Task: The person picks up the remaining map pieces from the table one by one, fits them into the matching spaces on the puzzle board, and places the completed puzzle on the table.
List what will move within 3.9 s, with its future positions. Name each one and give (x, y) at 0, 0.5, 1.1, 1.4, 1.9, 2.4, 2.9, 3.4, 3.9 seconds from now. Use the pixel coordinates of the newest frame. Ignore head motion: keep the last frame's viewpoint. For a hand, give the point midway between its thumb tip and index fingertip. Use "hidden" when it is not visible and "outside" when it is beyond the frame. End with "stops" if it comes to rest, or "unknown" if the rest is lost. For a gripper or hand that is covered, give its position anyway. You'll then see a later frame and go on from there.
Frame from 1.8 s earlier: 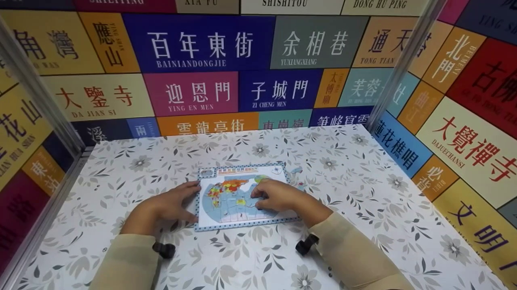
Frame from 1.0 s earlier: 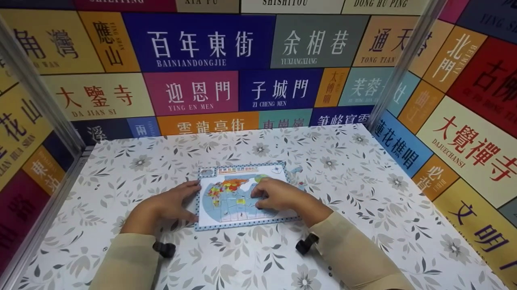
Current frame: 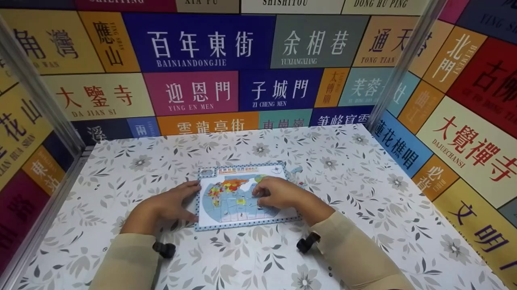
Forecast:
right hand: (261, 196) (266, 187) (280, 175) (289, 173) (304, 175) (308, 179) (305, 185) stops

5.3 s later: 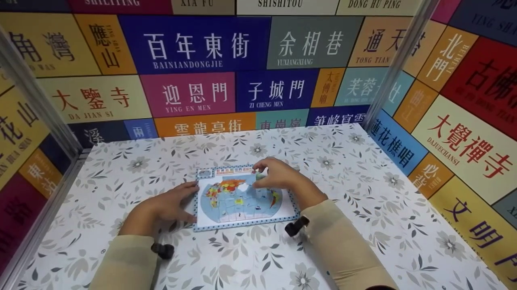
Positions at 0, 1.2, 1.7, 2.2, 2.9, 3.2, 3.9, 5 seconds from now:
light blue map puzzle piece: (251, 180) (242, 184) stops

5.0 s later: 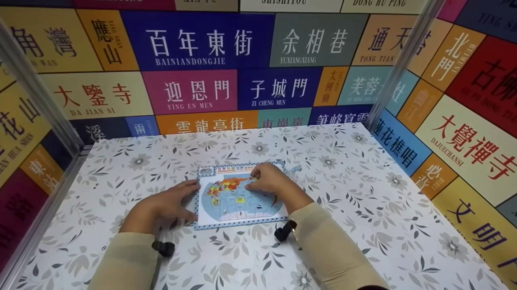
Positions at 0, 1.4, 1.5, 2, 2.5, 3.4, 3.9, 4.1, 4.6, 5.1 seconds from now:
right hand: (254, 179) (261, 169) (264, 166) (281, 162) (301, 159) (303, 164) stops

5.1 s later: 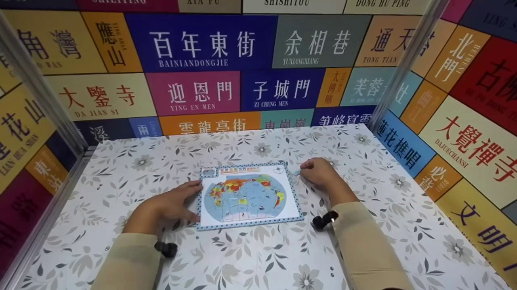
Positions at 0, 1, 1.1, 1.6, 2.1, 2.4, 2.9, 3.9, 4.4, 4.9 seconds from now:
small narrow blue map puzzle piece: (299, 172) (296, 172) (296, 172) (284, 167) (255, 169) (237, 172) (220, 178) stops
right hand: (306, 168) (304, 169) (304, 168) (291, 163) (262, 165) (245, 168) (225, 172) stops

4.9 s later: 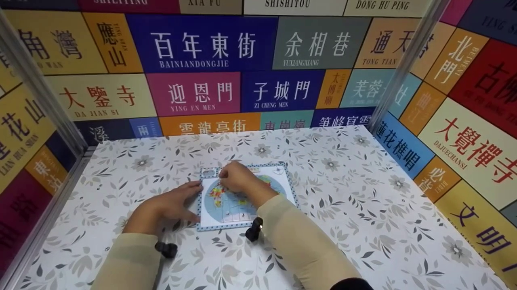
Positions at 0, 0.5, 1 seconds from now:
right hand: (226, 176) (239, 168) (260, 164)

